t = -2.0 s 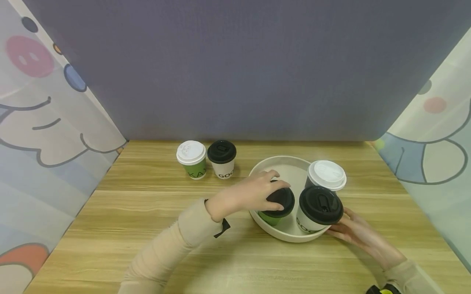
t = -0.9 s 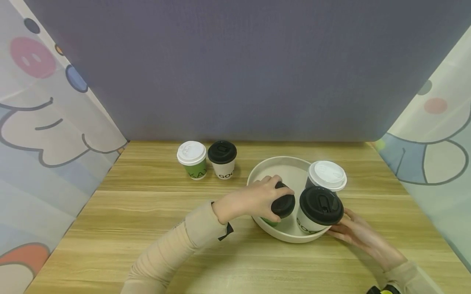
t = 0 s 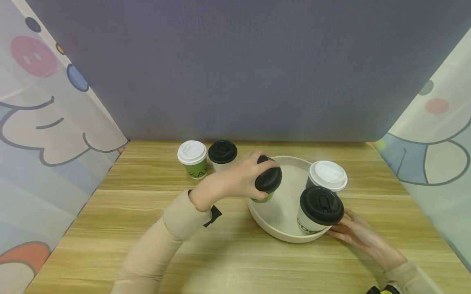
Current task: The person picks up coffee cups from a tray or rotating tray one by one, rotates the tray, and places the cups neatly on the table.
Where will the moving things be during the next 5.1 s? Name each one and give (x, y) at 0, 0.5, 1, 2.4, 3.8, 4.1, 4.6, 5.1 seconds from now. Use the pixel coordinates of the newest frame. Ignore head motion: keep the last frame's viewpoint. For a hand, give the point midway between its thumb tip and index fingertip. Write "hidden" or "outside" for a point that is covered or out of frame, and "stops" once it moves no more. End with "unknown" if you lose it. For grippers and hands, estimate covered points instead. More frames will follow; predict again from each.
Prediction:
green coffee cup with black lid: (264, 180) (241, 175) (221, 176) (188, 188) stops
left hand: (274, 183) (248, 175) (226, 175) (192, 185) (207, 181) (224, 190) (253, 209) (273, 226)
right hand: (340, 214) (341, 215) (341, 215) (341, 215) (340, 214) (341, 213) (341, 205) (342, 199)

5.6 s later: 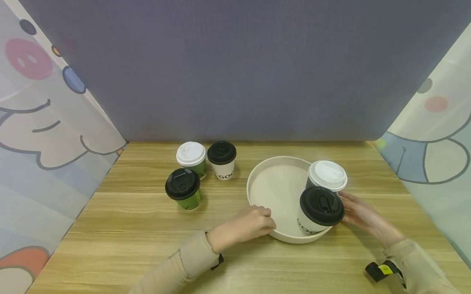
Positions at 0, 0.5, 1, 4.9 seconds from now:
left hand: (275, 236) (273, 233) (267, 228) (274, 233)

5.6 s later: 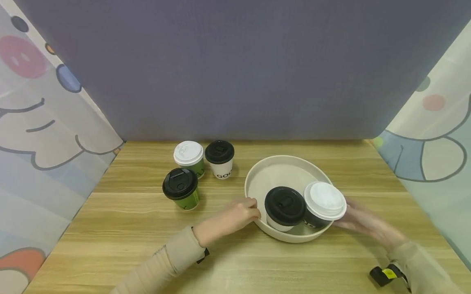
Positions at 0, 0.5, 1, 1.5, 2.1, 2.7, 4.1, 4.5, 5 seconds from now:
white coffee cup with black lid: (284, 210) (284, 210) (284, 210) (284, 210) (284, 210) (279, 206) (261, 178) (248, 170) (232, 170)
left hand: (260, 222) (254, 216) (254, 212) (259, 193) (283, 196) (294, 210) (273, 176) (257, 167) (239, 165)

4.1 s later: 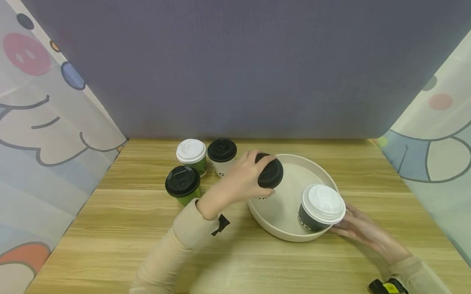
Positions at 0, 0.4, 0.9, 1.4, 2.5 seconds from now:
white coffee cup with black lid: (264, 177) (252, 168) (234, 168) (225, 173) (222, 184)
left hand: (276, 175) (260, 166) (241, 163) (231, 168) (229, 178)

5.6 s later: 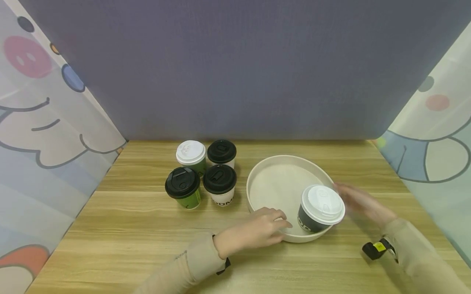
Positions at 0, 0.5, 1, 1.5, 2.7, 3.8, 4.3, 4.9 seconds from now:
left hand: (290, 237) (300, 246) (296, 240) (284, 237) (263, 223) (279, 236) (279, 235) (267, 227)
right hand: (337, 189) (331, 182) (329, 183) (333, 189) (343, 204) (331, 186) (328, 184) (334, 192)

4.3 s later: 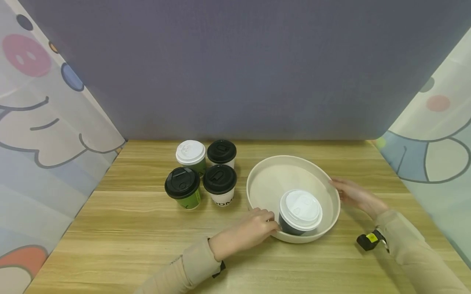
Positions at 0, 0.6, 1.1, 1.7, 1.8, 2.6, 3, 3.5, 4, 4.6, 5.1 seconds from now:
dark coffee cup with white lid: (300, 214) (300, 214) (300, 214) (300, 214) (300, 214) (300, 214) (300, 214) (284, 207) (285, 208) (285, 207) (278, 199)
left hand: (279, 235) (268, 228) (259, 220) (256, 214) (255, 212) (268, 193) (282, 196) (293, 207) (296, 212) (294, 211) (285, 201)
right hand: (329, 184) (334, 192) (341, 199) (341, 203) stops

